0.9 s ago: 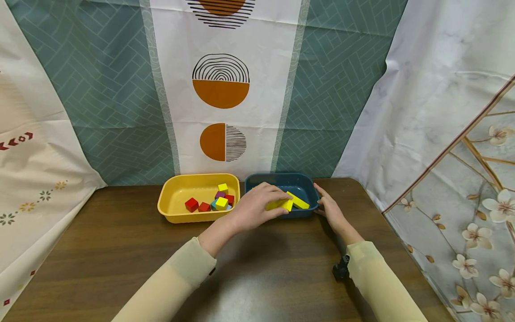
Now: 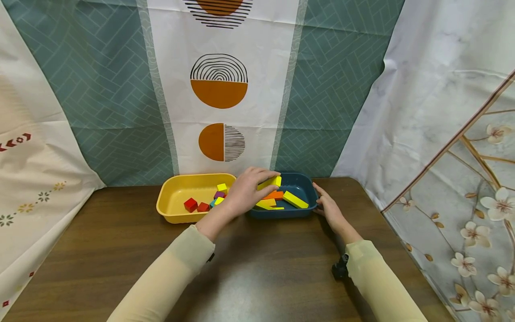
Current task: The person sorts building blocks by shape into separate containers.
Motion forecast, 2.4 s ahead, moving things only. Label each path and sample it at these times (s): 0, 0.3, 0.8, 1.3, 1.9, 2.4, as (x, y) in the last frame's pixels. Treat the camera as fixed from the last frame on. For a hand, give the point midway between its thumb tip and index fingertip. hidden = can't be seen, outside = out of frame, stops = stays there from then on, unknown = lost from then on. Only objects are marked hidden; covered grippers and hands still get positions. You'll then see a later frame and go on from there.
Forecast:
long yellow block: (270, 182) (270, 180) (272, 179) (273, 182) (275, 203) (275, 203)
left hand: (276, 182) (276, 180) (277, 179) (278, 181) (269, 183) (238, 181)

